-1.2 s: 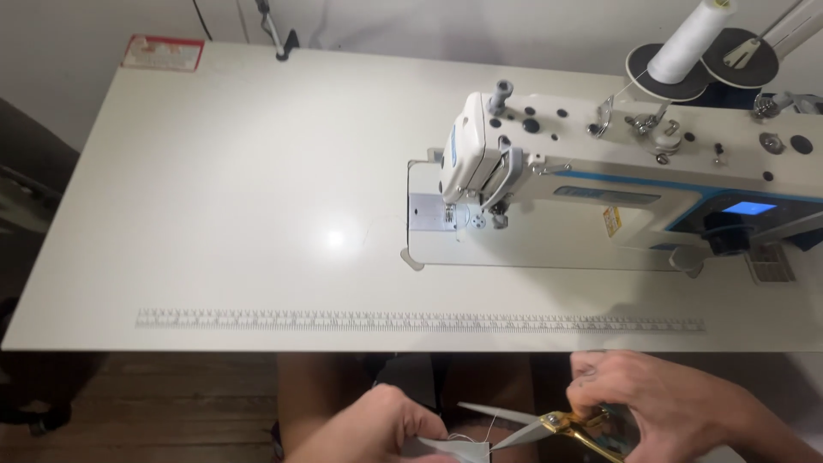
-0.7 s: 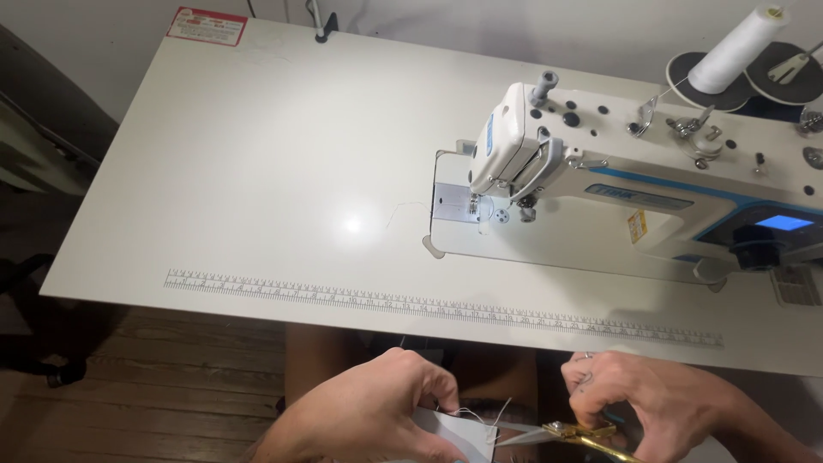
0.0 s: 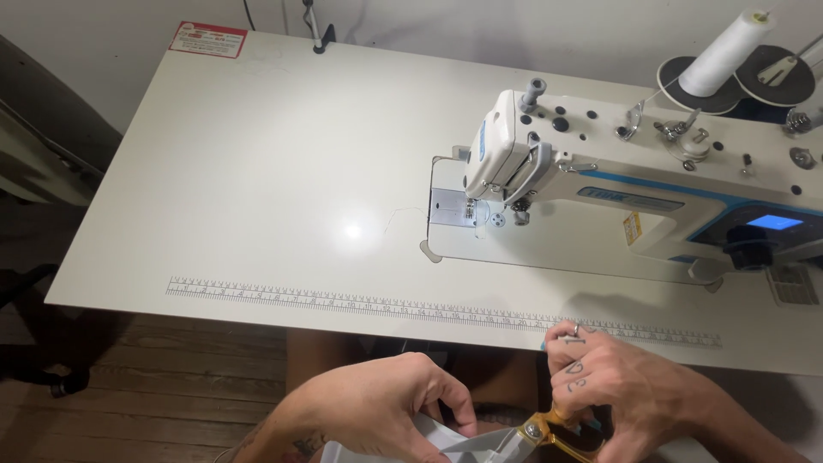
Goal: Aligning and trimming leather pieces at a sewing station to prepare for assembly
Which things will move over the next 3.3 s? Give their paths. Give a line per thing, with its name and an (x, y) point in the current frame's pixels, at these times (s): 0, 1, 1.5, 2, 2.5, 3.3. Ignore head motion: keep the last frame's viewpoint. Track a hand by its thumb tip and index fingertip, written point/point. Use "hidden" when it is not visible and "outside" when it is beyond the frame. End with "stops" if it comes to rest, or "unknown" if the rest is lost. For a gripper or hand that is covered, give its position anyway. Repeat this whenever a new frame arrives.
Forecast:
gold-handled scissors: (536, 432) (576, 359) (562, 389) (556, 401) (550, 406) (665, 362)
white leather piece: (440, 441) (449, 435) (465, 409) (460, 410) (459, 413) (449, 386)
left hand: outside/(463, 446) (452, 461)/(466, 427) (468, 435)/(469, 407) (464, 441)/(463, 399) (468, 452)/(472, 407) (470, 398)/(459, 368)
right hand: outside/(591, 423) (588, 437)/(610, 398) (557, 426)/(594, 381) (560, 434)/(598, 395) (575, 419)/(593, 405) (626, 405)/(667, 400)

